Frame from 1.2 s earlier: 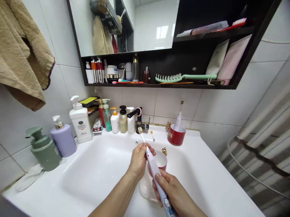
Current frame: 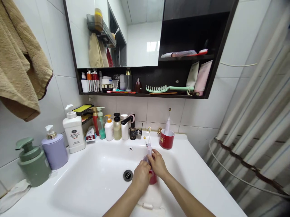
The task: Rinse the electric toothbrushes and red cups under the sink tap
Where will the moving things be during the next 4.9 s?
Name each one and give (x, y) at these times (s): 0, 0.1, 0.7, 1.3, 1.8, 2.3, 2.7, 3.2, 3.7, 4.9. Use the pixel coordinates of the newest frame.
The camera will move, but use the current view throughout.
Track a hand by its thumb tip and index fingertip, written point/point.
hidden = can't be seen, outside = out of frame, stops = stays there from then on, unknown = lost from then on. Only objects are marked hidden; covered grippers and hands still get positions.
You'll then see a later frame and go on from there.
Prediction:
lilac electric toothbrush with cartoon print: (150, 151) (152, 150) (190, 135) (188, 130) stops
red cup with gold ornament: (152, 174) (153, 174) (193, 159) (187, 147) stops
plain lilac electric toothbrush: (168, 127) (168, 127) (168, 127) (168, 128) (152, 152) (159, 148) (157, 180) (155, 186) (153, 185) (151, 188)
red cup with gold ornament: (166, 139) (166, 139) (166, 139) (171, 142) (157, 175) (154, 167) stops
white toothbrush head with yellow bristles: (169, 113) (169, 113) (169, 113) (170, 113) (153, 134) (166, 117) (139, 143) (139, 144) (137, 143) (130, 138)
left hand: (149, 174)/(152, 174) (150, 174)/(153, 173) (192, 155)/(194, 155) (171, 142)/(172, 142) (157, 177)/(158, 177) (148, 156)/(150, 155) (146, 151)/(147, 153) (144, 152)/(146, 154) (143, 151)/(144, 154) (136, 145)/(138, 148)
right hand: (149, 155)/(148, 156) (151, 155)/(150, 157) (190, 139)/(188, 141) (190, 131)/(189, 129) (153, 156)/(152, 156) (158, 146)/(156, 144) (152, 171)/(152, 179) (151, 170)/(148, 180) (148, 171)/(147, 179) (148, 176)/(148, 185)

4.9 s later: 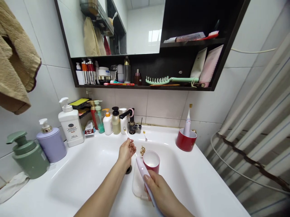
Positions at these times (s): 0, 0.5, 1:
plain lilac electric toothbrush: (148, 183) (158, 166) (160, 166)
white toothbrush head with yellow bristles: (126, 133) (150, 129) (152, 131)
left hand: (133, 139)/(136, 143) (155, 134)/(152, 136) unknown
right hand: (145, 171)/(145, 180) (158, 160)/(152, 169) (158, 159)/(154, 167)

